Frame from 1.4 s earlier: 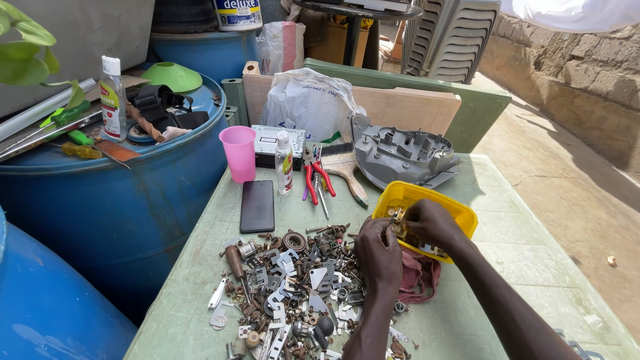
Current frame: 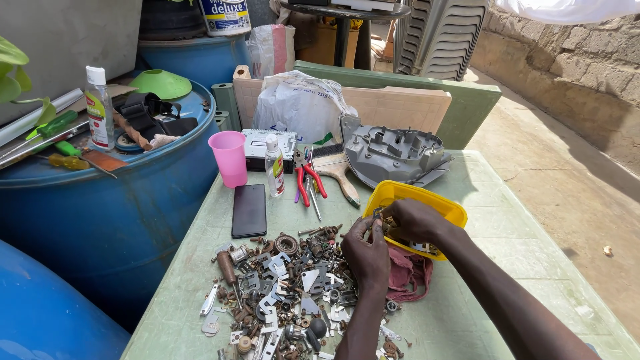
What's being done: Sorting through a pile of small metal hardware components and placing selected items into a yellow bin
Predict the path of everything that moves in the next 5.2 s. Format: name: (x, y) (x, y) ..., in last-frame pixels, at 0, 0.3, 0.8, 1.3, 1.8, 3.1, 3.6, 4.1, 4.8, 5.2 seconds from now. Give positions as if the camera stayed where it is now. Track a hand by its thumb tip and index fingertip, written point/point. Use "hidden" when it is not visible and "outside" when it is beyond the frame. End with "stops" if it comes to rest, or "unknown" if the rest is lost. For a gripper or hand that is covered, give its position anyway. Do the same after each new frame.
bunch of flat grey metal plates: hidden hidden hidden (392, 211) (460, 204) (586, 274) (552, 338) hidden hidden hidden
left hand: (375, 224)/(383, 221) (376, 225)/(383, 220) (376, 225)/(384, 219) (375, 224)/(381, 219) (374, 225)/(377, 221) (381, 226)/(382, 216) (382, 228)/(384, 224) (380, 230)/(382, 227) (379, 233)/(384, 237) (379, 233)/(384, 237)
right hand: (388, 233)/(382, 226) (389, 229)/(391, 223) (379, 228)/(384, 225) (394, 211)/(394, 217) (444, 170)/(450, 190) (574, 234)/(582, 248) (531, 282)/(519, 298) (468, 254)/(459, 250) (441, 200)/(433, 194) (432, 238)/(440, 232)

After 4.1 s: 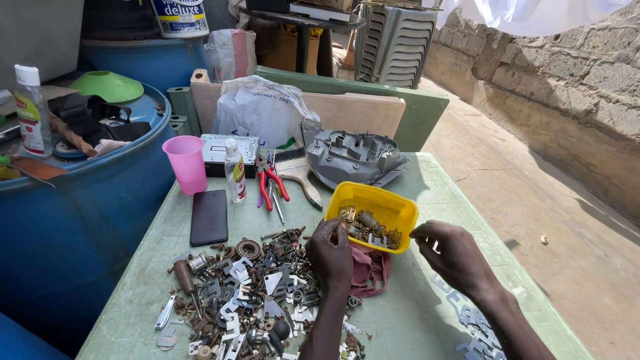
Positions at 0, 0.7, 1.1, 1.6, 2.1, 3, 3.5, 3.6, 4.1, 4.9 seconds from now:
bunch of E-shaped metal plates: hidden (402, 202) hidden hidden hidden hidden (367, 212) (371, 208) (374, 212) (378, 218)
right hand: (421, 246)/(413, 243) (396, 197)/(390, 191) (391, 233)/(398, 227) (391, 232)/(395, 232) (380, 233)/(388, 233) (380, 243)/(382, 233) (367, 217)/(371, 202) (364, 204)/(364, 194) (350, 227)/(354, 222) (364, 190)/(365, 200)

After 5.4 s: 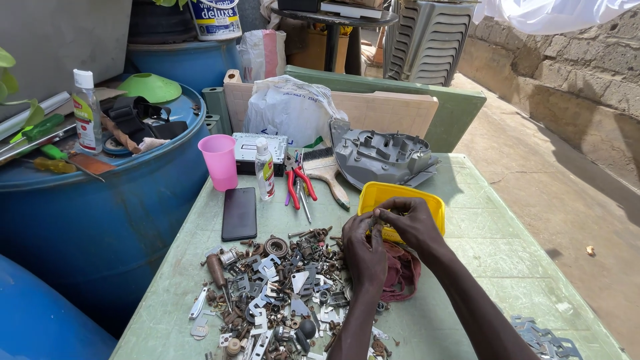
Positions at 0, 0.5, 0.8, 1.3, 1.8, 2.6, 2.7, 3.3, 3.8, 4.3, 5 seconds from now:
bunch of E-shaped metal plates: (379, 220) (394, 218) (427, 210) (484, 251) (549, 296) hidden hidden hidden hidden hidden (363, 295)
left hand: (376, 223)/(382, 221) (388, 220)/(390, 221) (376, 219)/(381, 219) (371, 225)/(364, 214) (363, 214)/(360, 202) (300, 292)/(306, 271) (305, 303)/(313, 281) (306, 319)/(311, 316) (286, 298)/(299, 285) (296, 312)/(306, 309) outside/(319, 353)
right hand: (372, 210)/(369, 209) (393, 205)/(395, 215) (416, 191)/(416, 201) (388, 241)/(383, 243) (548, 252)/(545, 273) outside/(319, 341) (319, 353)/(324, 348) (319, 334)/(316, 310) (337, 313)/(340, 314) (327, 320)/(331, 316) (357, 284)/(347, 278)

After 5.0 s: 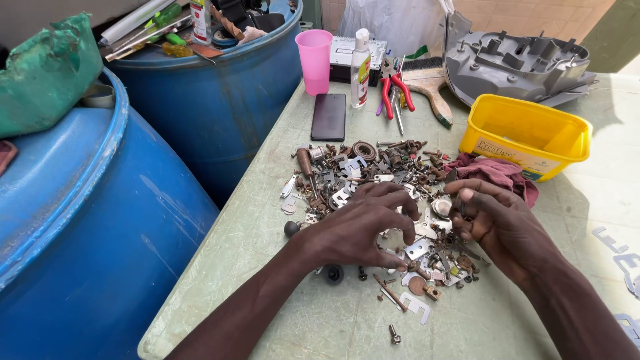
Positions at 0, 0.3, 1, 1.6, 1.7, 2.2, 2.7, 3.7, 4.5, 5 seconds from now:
bunch of E-shaped metal plates: (464, 209) hidden hidden (484, 211) (486, 217) hidden hidden (497, 215) (467, 220) (449, 223)
left hand: (404, 274)/(404, 251) (392, 226)/(391, 230) (386, 260)/(384, 254) (392, 213)/(395, 204) (381, 236)/(395, 215) (365, 201)/(368, 205) (376, 228)/(384, 217) (381, 233)/(382, 223) (376, 228)/(377, 223) (405, 225)/(404, 218)
right hand: (459, 196)/(446, 189) (413, 267)/(422, 254) (428, 227)/(419, 224) (477, 179)/(478, 204) (478, 181)/(469, 198) (383, 225)/(370, 207) (420, 215)/(410, 207) (486, 178)/(488, 200) (443, 199)/(428, 201) (413, 214)/(412, 222)

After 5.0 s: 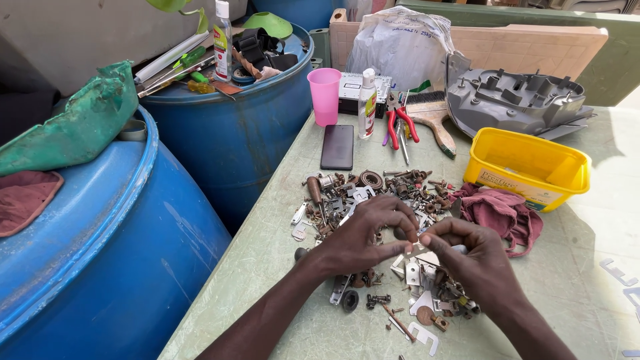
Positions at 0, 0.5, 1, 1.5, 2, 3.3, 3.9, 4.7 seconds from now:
bunch of E-shaped metal plates: (455, 250) (490, 247) (490, 250) (482, 254) (462, 248) (456, 257) outside hidden
left hand: (412, 252)/(411, 244) (347, 183)/(352, 180) (366, 216)/(358, 214) (369, 197)/(367, 203) (377, 196)/(379, 190) (458, 268)/(445, 259) (427, 237)/(436, 227) (333, 193)/(341, 180)
right hand: (419, 241)/(419, 248) (482, 213)/(479, 224) (487, 212)/(473, 225) (470, 215)/(457, 228) (429, 234)/(420, 229) (452, 224)/(445, 242) outside (450, 253)/(439, 228)

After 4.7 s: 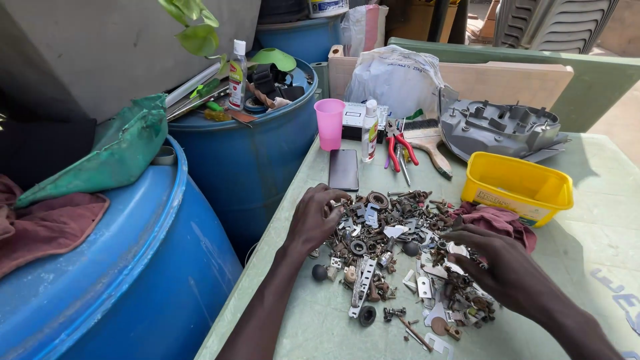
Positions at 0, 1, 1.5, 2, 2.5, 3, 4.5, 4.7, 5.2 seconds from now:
small bunch of notched metal plates: hidden (384, 207) (390, 211) (369, 204) (396, 227) (366, 211) outside outside hidden
left hand: (341, 209)/(348, 197) (354, 204)/(359, 201) (358, 203)/(365, 200) (355, 198)/(367, 192) (333, 218)/(334, 207) (363, 215)/(363, 214) (378, 220)/(381, 211) (399, 246)/(405, 225) (389, 233)/(392, 228)
right hand: (452, 259)/(440, 237) (387, 207)/(387, 194) (395, 210)/(388, 194) (369, 205)/(367, 212) (390, 195)/(384, 209) (364, 209)/(363, 215) outside outside/(631, 306) (445, 247)/(436, 232)

